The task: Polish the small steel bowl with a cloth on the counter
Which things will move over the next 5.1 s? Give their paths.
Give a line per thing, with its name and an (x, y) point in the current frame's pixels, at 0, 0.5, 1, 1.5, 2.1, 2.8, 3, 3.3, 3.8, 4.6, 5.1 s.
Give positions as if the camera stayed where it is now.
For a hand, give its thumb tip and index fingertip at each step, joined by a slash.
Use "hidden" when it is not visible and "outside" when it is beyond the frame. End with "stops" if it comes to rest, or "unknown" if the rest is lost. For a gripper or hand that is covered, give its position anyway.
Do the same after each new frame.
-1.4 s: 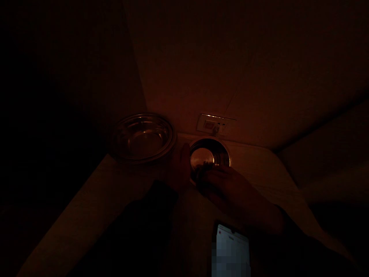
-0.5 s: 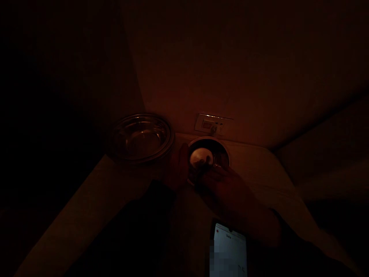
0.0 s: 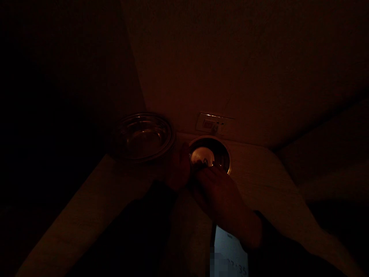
dark polishing cloth: (197, 173) (199, 171) (206, 174) (211, 177) (198, 174) (200, 175) (198, 174) stops
left hand: (187, 143)/(193, 160) (188, 144)/(193, 153) (187, 144)/(195, 157) (187, 143)/(195, 158) (187, 143)/(193, 155) (188, 146)/(193, 150) (191, 146)/(199, 144) (188, 146)/(198, 143) (189, 146)/(199, 148) (189, 146)/(197, 152) (188, 146)/(197, 151)
right hand: (195, 185)/(194, 180) (201, 189)/(195, 183) (207, 189)/(202, 187) (211, 191)/(206, 190) (204, 193)/(198, 192) (201, 190)/(197, 187) (199, 188)/(195, 183) (205, 188)/(201, 187) (204, 186)/(200, 184) (199, 183)/(194, 180) (199, 186)/(196, 183)

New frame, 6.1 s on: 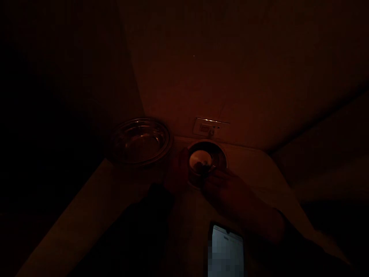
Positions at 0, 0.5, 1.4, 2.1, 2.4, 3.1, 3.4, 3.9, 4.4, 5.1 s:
dark polishing cloth: (204, 176) (199, 175) (205, 175) (204, 178) (195, 175) (202, 178) (202, 176) (198, 174) (200, 177) (200, 177)
right hand: (204, 192)/(200, 192) (200, 192)/(196, 191) (209, 190)/(203, 187) (206, 193)/(202, 188) (198, 191)/(188, 178) (202, 195)/(200, 185) (200, 194)/(198, 182) (199, 194)/(195, 178) (200, 194)/(198, 183) (203, 198)/(195, 188)

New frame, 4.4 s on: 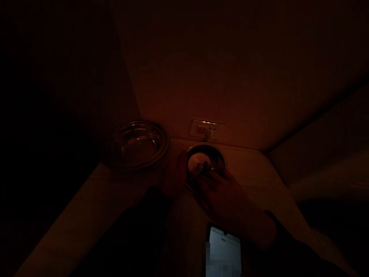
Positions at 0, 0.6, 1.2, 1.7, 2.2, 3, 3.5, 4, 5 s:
left hand: (185, 151)/(193, 159) (184, 149)/(193, 161) (182, 153)/(189, 151) (180, 152)/(188, 149) (181, 152)/(191, 151) (182, 153)/(191, 155) stops
right hand: (197, 196)/(195, 184) (200, 200)/(192, 190) (197, 189)/(190, 179) (199, 189)/(194, 188) (194, 189)/(188, 185) (208, 192)/(202, 193) (205, 191)/(198, 190) (194, 190)/(189, 182) (195, 191)/(190, 182)

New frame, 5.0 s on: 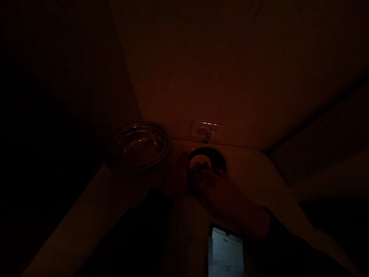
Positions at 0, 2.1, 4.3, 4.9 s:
dark polishing cloth: (194, 178) (196, 179) (191, 184) (203, 189)
right hand: (197, 192)/(191, 183) (197, 192)/(191, 183) (195, 196)/(189, 193) (211, 197)/(202, 196)

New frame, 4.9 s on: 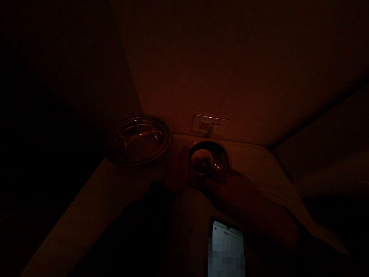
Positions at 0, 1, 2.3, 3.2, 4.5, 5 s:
dark polishing cloth: (204, 183) (207, 183) (193, 174) (192, 176) (203, 178) (195, 176)
left hand: (187, 147)/(195, 158) (188, 146)/(197, 157) (184, 145)/(195, 151) (186, 148)/(194, 145) (183, 148)/(191, 151) (185, 150)/(191, 148)
right hand: (212, 191)/(203, 190) (212, 193)/(203, 193) (193, 189)/(186, 180) (195, 185)/(188, 175) (208, 182)/(201, 179) (198, 181)/(194, 177)

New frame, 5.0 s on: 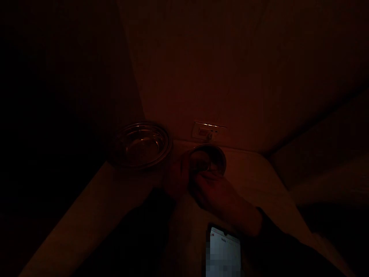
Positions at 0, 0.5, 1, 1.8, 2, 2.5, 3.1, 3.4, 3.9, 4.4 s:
dark polishing cloth: (194, 182) (201, 185) (202, 183) (194, 177) (202, 178) (204, 177) (192, 182) (203, 184) (194, 184) (192, 186)
left hand: (185, 157)/(191, 154) (182, 154)/(190, 158) (185, 155)/(192, 160) (185, 152)/(191, 159) (185, 152)/(193, 160) (186, 152)/(192, 164) (185, 154)/(194, 152) (184, 153)/(191, 151) (183, 153)/(193, 151) (183, 154)/(193, 153)
right hand: (197, 187)/(193, 183) (206, 192)/(199, 193) (208, 190)/(200, 188) (197, 191)/(189, 179) (202, 192)/(197, 184) (203, 193)/(198, 182) (203, 189)/(191, 182) (206, 186)/(198, 183) (197, 186)/(187, 182) (195, 188)/(188, 186)

